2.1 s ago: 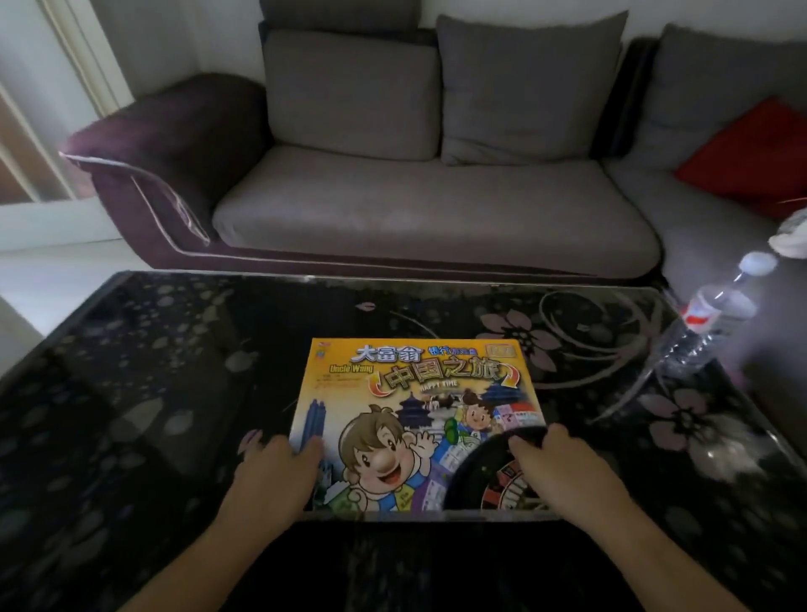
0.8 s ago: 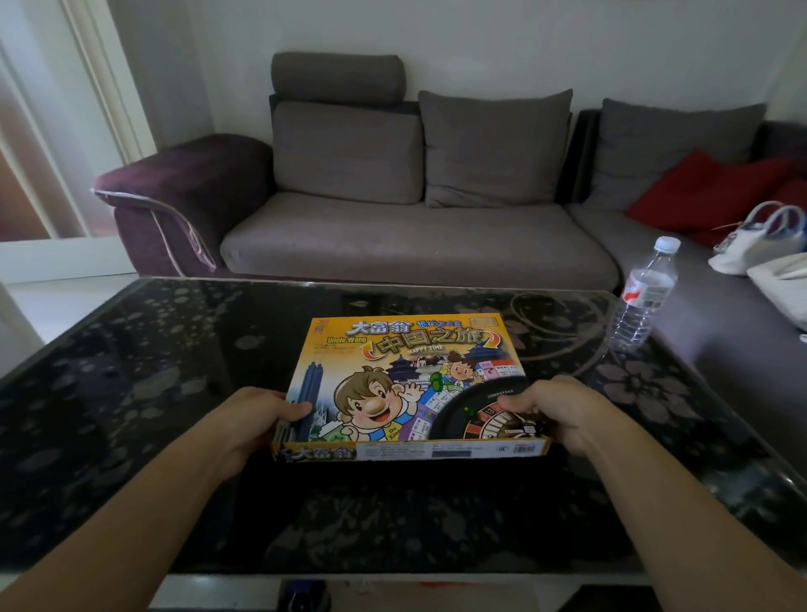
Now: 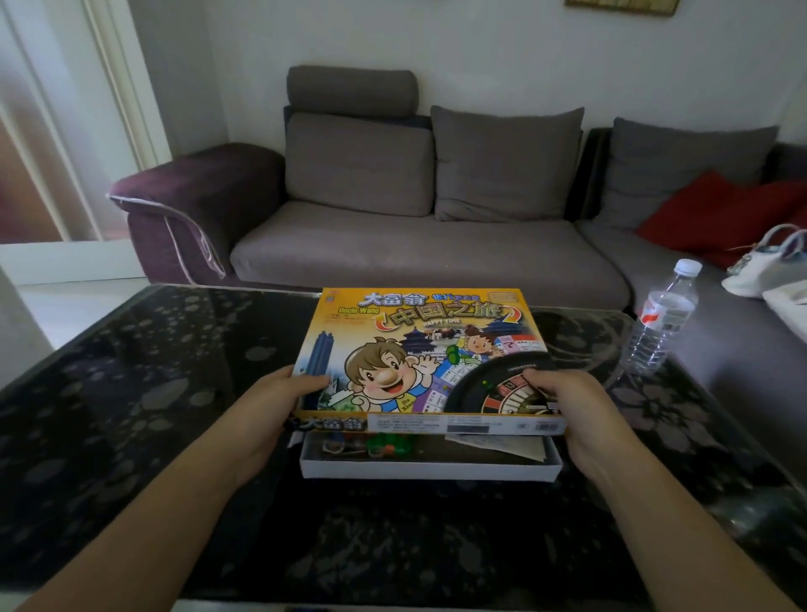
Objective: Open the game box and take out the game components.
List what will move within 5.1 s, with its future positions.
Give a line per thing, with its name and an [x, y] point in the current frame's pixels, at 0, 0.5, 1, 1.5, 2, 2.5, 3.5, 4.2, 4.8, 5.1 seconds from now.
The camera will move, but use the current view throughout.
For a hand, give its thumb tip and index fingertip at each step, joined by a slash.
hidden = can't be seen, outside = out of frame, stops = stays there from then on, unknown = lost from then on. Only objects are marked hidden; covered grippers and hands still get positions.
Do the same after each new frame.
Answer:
yellow game box lid: [426, 357] [318, 222] [58, 328] [79, 334] [71, 321] [143, 320] stops
white game box base: [429, 454] [429, 454] [429, 454] [429, 454] [429, 454] [405, 408] [517, 424] [549, 407] [600, 387] [603, 386]
plastic water bottle: [662, 321] [662, 321] [662, 321] [662, 321] [662, 321] [662, 321] [662, 321] [662, 321] [694, 308] [674, 301]
left hand: [334, 383]/[338, 376] [221, 317]/[229, 310] [45, 363]/[74, 372] [72, 380]/[59, 381] [118, 376]/[117, 366] [330, 418]/[314, 436] [415, 394]/[391, 383] [472, 415]/[465, 422] [557, 401]/[542, 411] [566, 393]/[554, 406]
right hand: [521, 376]/[517, 380] [417, 263]/[425, 236] [122, 397]/[87, 373] [143, 401]/[119, 386] [162, 410]/[154, 346] [568, 431]/[558, 410] [552, 459]/[562, 457] [641, 349]/[706, 327] [660, 338]/[683, 320] [642, 337]/[662, 318]

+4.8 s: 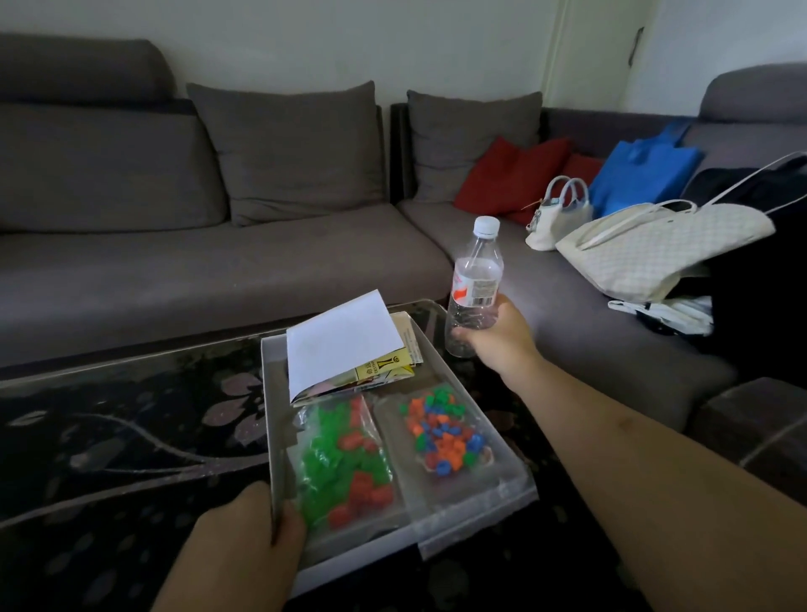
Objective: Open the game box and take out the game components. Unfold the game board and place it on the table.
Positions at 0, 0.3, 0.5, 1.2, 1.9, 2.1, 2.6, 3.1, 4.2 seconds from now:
white game box base: [378, 435] [388, 426] [388, 424] [387, 422] [376, 417] stops
plastic water bottle: [475, 288] [456, 282] stops
clear bag of orange, blue and green pieces: [451, 442] [451, 442] [451, 442] [451, 442] [429, 411] [482, 438] [548, 595] stops
colorful folding paper game board: [344, 343] [344, 343] [344, 343] [344, 343] [344, 343] [344, 343] [344, 343] [311, 258] hidden
left hand: [300, 497]/[269, 533] [315, 476]/[292, 512] [320, 476]/[292, 514] [310, 477]/[292, 516] [275, 519]/[279, 529] [261, 540]/[274, 540] [367, 416]/[381, 373] [292, 304]/[301, 264] unknown
right hand: [452, 333]/[472, 303] [434, 335]/[453, 305] [438, 339]/[451, 309] [487, 380]/[483, 353] [483, 350]/[477, 373] [559, 356]/[539, 369] [562, 471]/[575, 415] [475, 453]/[479, 419] unknown

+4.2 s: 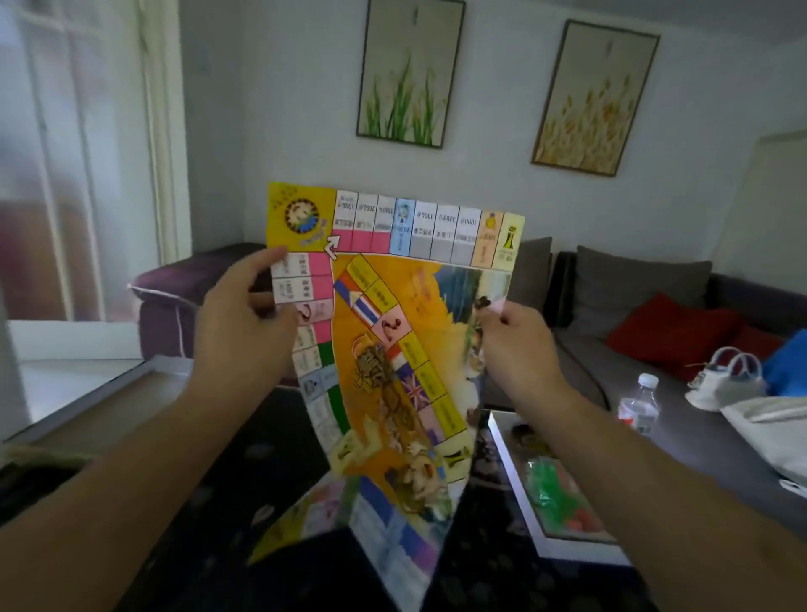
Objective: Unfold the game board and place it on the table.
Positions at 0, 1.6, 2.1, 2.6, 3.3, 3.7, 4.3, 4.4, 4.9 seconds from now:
colorful folding paper game board: [391, 366] [326, 510] [381, 515] [370, 542] [357, 551] [361, 541] [353, 507] stops
left hand: [303, 305]/[288, 249] [254, 421]/[252, 424] [360, 499]/[361, 467] [334, 590]/[339, 519] [303, 600]/[281, 508] [304, 576]/[287, 505] [341, 606]/[346, 519] [344, 604]/[348, 517] [320, 490]/[310, 467]
right hand: [487, 312]/[488, 343] [456, 480]/[438, 482] unknown

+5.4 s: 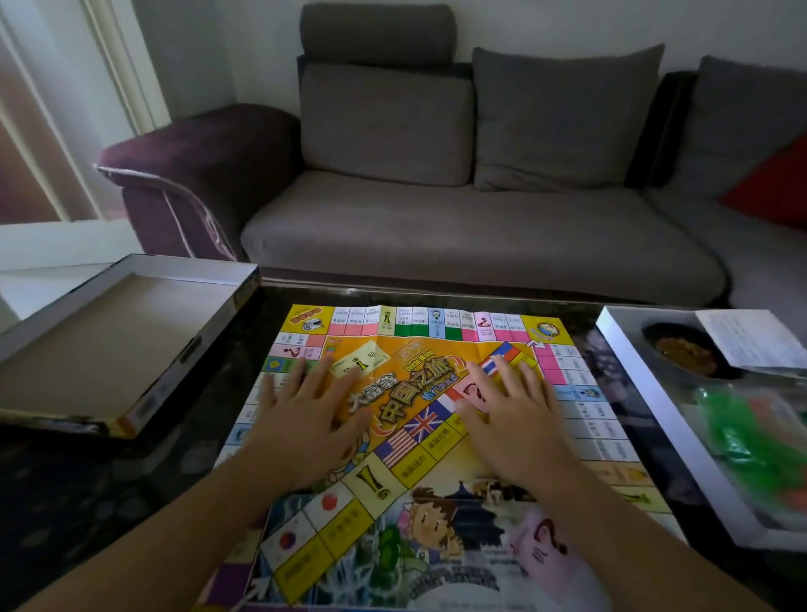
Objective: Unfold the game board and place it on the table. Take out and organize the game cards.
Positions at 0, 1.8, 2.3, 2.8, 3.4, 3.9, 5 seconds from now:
printed instruction sheet: [754, 339] [751, 337] [769, 316] [794, 287] [373, 457] [433, 473] [531, 543]
right hand: [462, 391]/[474, 351] [775, 343]/outside unknown

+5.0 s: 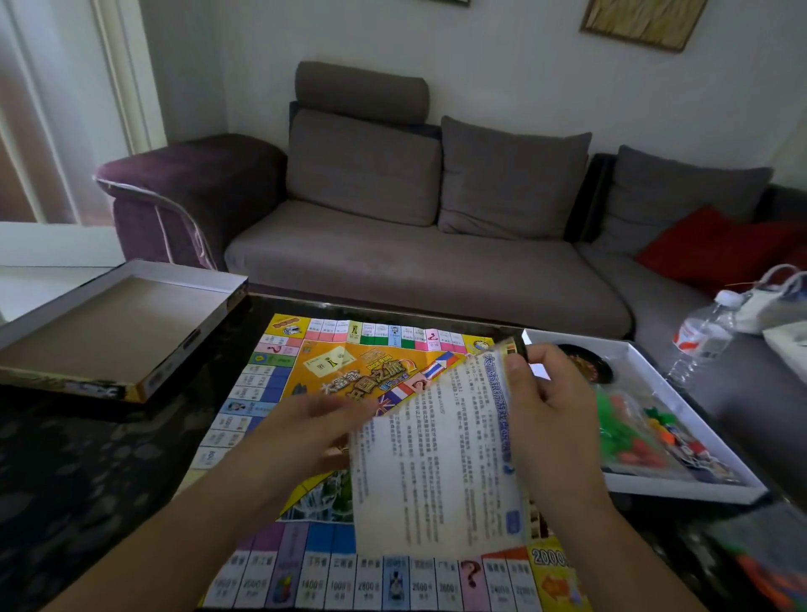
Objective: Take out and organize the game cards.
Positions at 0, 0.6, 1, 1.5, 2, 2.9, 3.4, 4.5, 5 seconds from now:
printed instruction sheet: [439, 454] [419, 435] [433, 462] [438, 453] [295, 464] [253, 452] [37, 325] [167, 344] hidden
left hand: [380, 409]/[376, 423] [368, 396]/[342, 362] [361, 394]/[367, 353] [324, 376]/[342, 384] [271, 341]/[282, 332] [198, 359]/[209, 360] [131, 322]/[131, 304] [407, 430]/[418, 421] [556, 391]/[558, 390]
right hand: [516, 356]/[509, 381] [486, 382]/[487, 386] [494, 395]/[469, 402] [523, 380]/[500, 394] [437, 423]/[443, 435] [360, 450]/[358, 454] [204, 344]/[198, 340] [442, 465]/[439, 481] [616, 375]/[604, 370]

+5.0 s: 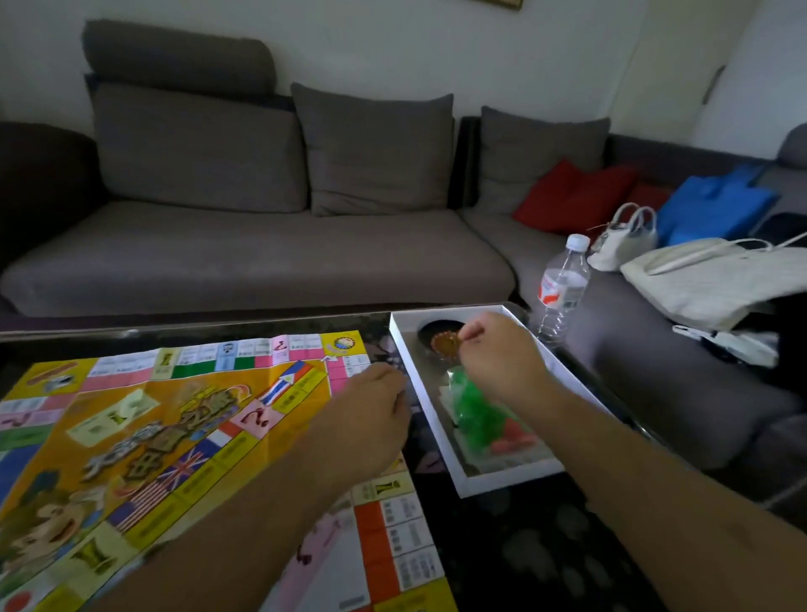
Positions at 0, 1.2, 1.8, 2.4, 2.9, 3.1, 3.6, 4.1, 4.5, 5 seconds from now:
clear bag of orange, blue and green pieces: [670, 487] [670, 487] [670, 487] [670, 487] [670, 487] [670, 487] [670, 487] [670, 487] [694, 512] [446, 525]
clear bag of green and red pieces: [485, 416] [485, 416] [485, 416] [485, 416] [480, 396] [480, 383] [312, 393] [157, 421] stops
small black roulette wheel: [444, 341] [456, 335] [425, 330] [342, 373] stops
left hand: [406, 388]/[414, 384] [428, 348]/[430, 327] [381, 312]/[385, 332] [304, 367]/[298, 383] [368, 365]/[369, 370] [408, 380]/[417, 393] [318, 351]/[307, 382] [256, 379]/[246, 370] [428, 463]/[437, 483] [412, 451]/[449, 522]
right hand: [471, 352]/[459, 348] [492, 327]/[494, 330] [469, 323]/[467, 332] [371, 365]/[376, 358] [453, 399]/[485, 380] [488, 384]/[491, 376] [407, 404]/[399, 393] [438, 456]/[423, 452] [629, 576]/[637, 516] [444, 553]/[426, 496]

